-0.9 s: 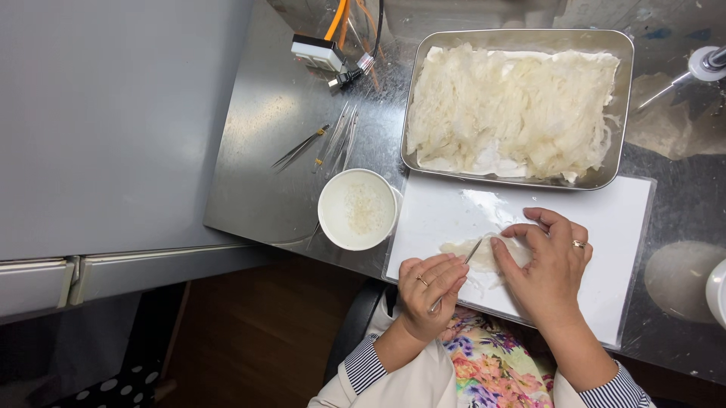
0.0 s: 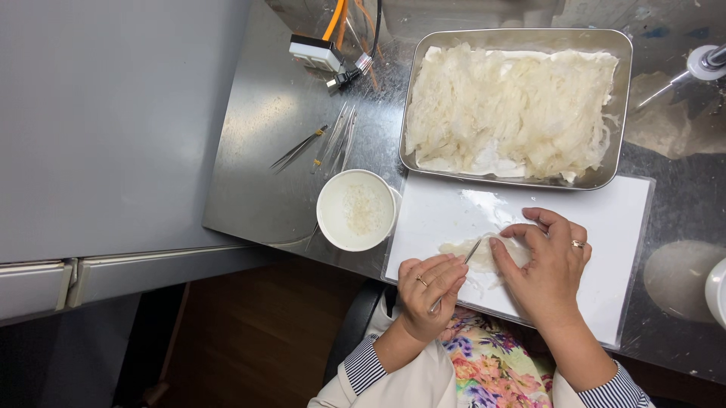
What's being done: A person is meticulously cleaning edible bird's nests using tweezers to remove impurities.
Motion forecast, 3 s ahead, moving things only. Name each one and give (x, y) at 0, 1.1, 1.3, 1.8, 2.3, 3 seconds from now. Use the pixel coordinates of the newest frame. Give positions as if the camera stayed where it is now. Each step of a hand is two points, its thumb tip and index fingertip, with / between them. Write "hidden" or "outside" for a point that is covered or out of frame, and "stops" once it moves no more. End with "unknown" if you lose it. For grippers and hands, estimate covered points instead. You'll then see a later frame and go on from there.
silver metal tweezers: (456, 274) (425, 280) (360, 289) (362, 333) (430, 262) (446, 262)
left hand: (461, 273)/(466, 268) (427, 281)/(433, 274) (369, 282)/(367, 271) (368, 333)/(375, 313) (451, 274)/(443, 247) (458, 273)/(450, 264)
right hand: (493, 243)/(505, 239) (501, 241)/(507, 239) (511, 245)/(511, 236) (516, 280)/(527, 245) (519, 276)/(530, 257) (511, 262)/(509, 249)

